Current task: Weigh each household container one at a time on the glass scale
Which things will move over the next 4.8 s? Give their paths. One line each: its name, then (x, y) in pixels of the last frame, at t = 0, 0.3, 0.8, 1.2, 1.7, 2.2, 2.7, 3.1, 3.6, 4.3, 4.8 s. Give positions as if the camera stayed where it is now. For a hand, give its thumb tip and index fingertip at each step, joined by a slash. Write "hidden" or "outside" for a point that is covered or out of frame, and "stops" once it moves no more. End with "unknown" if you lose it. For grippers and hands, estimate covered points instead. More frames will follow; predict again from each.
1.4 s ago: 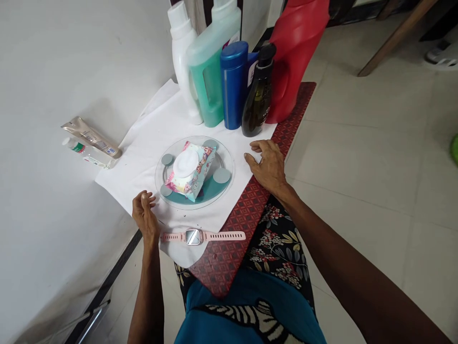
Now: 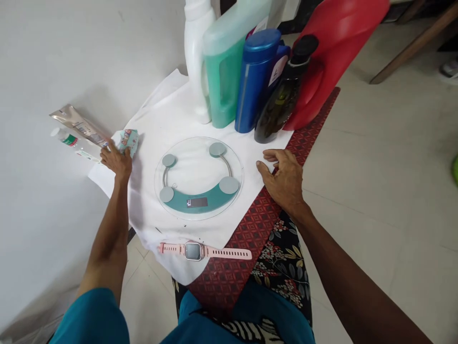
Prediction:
pack of wet wipes: (125, 143) (120, 135) (120, 135) (120, 136) (120, 136) (120, 136) (120, 136) (120, 136) hidden hidden hidden
translucent jug of green liquid: (226, 65) (226, 65) (226, 65) (226, 65) (226, 65) (226, 65) (229, 46) (218, 27) (184, 121) (178, 137) (178, 137)
left hand: (129, 150)/(109, 140) (125, 143)/(109, 132) (135, 135)/(116, 124) (208, 128)/(196, 118) (217, 139)/(211, 133) (232, 95)/(213, 98) (230, 47)/(225, 73) (195, 33)/(199, 70) (164, 129)/(152, 154) (111, 183)/(143, 180) (129, 185)/(146, 188)

